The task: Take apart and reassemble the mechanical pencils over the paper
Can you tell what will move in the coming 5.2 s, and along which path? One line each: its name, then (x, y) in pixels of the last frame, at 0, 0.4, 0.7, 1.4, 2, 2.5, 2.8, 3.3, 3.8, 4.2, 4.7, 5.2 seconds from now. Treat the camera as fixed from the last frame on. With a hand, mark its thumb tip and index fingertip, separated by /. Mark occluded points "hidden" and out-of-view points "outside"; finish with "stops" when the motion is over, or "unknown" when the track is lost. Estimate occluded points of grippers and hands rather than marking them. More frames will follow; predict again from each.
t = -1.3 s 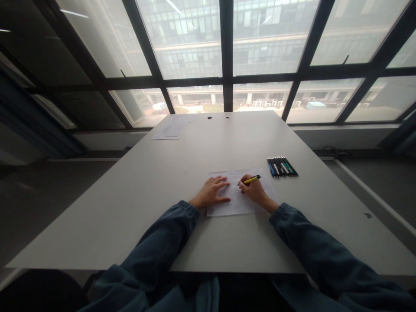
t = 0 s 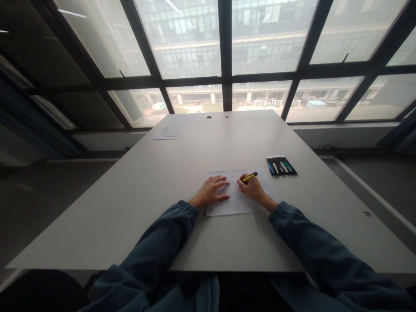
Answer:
yellow and black mechanical pencil: (248, 178) (252, 178) (250, 178) (240, 182) (239, 182) (242, 180) (245, 178) (250, 170) (251, 167) (276, 157) (290, 168) (289, 168)
left hand: (228, 198)/(230, 184) (229, 198)/(230, 184) (228, 198)/(229, 184) (231, 195)/(237, 191) (231, 195)/(235, 192) (228, 190)/(233, 187) (227, 187)/(232, 185) (225, 186)/(230, 184) (224, 186)/(229, 185) (222, 190)/(226, 189) stops
right hand: (239, 181)/(240, 183) (241, 175)/(241, 177) (247, 176)/(246, 168) (239, 179)/(238, 175) (237, 181)/(235, 179) (243, 176)/(239, 171) (244, 175)/(246, 163) (247, 171)/(245, 168) (252, 169)/(249, 166) (276, 159)/(275, 155) (292, 170)/(294, 168) (290, 169)/(290, 167)

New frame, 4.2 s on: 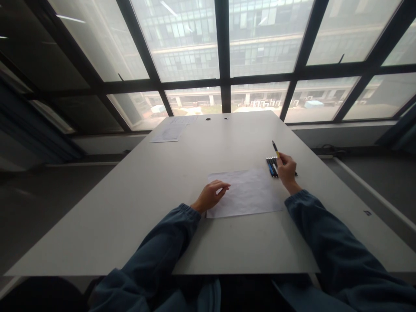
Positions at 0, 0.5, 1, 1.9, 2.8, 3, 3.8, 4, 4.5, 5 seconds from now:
yellow and black mechanical pencil: (279, 155) (292, 166) (292, 166) hidden (296, 165) stops
left hand: (227, 188)/(231, 188) (225, 189)/(229, 188) (225, 190)/(229, 190) (223, 186)/(228, 181) (227, 189)/(227, 175) (228, 190)/(228, 178) (228, 190)/(227, 179) unknown
right hand: (279, 157)/(278, 153) (294, 168)/(296, 166) (292, 167)/(292, 165) (293, 160)/(290, 156) (245, 186)/(243, 173) unknown

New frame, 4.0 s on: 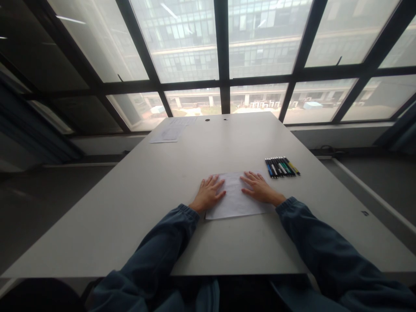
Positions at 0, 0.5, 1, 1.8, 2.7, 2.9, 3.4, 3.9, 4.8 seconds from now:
bunch of dark mechanical pencils: (279, 167) (279, 167) (279, 167) (279, 167) (279, 167) (279, 166) (280, 163) (284, 160) (198, 159)

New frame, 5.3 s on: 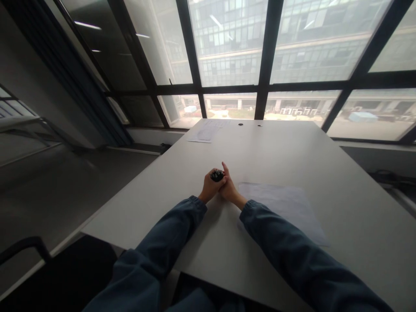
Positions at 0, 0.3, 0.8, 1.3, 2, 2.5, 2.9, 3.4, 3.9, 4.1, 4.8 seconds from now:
yellow and black mechanical pencil: hidden hidden hidden hidden hidden hidden (205, 175) (218, 161) (256, 175) (258, 177) (261, 183)
white sheet of paper: (278, 209) (278, 209) (278, 209) (275, 208) (280, 192) (271, 199) stops
left hand: (225, 178)/(223, 175) (221, 174)/(220, 175) (211, 175)/(208, 170) (217, 170)/(208, 161) (204, 178)/(201, 170) (203, 174)/(203, 172) (201, 177)/(200, 174) (216, 169)/(213, 161) (264, 185)/(261, 182) (258, 193)/(261, 185) (247, 182)/(246, 176)
right hand: (211, 185)/(223, 162) (213, 187)/(217, 167) (206, 206)/(206, 194) (251, 203)/(252, 190) (263, 189)/(265, 180) (266, 188)/(263, 185) (266, 190)/(265, 188) (265, 186)/(260, 181) (260, 187)/(257, 184) (266, 186)/(263, 187) (274, 187)/(270, 185)

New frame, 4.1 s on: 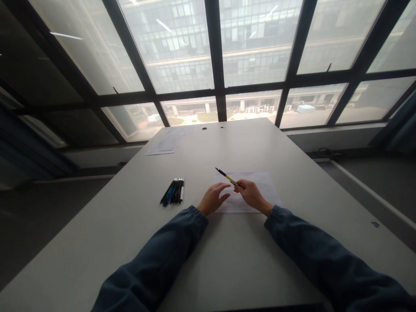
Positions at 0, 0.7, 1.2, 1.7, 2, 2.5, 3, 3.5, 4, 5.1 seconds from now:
left hand: (230, 195)/(232, 187) (217, 188)/(216, 181) (217, 187)/(217, 184) (217, 187)/(216, 183) (215, 187)/(216, 183) stops
right hand: (236, 186)/(234, 188) (243, 185)/(240, 185) (245, 183)/(245, 181) stops

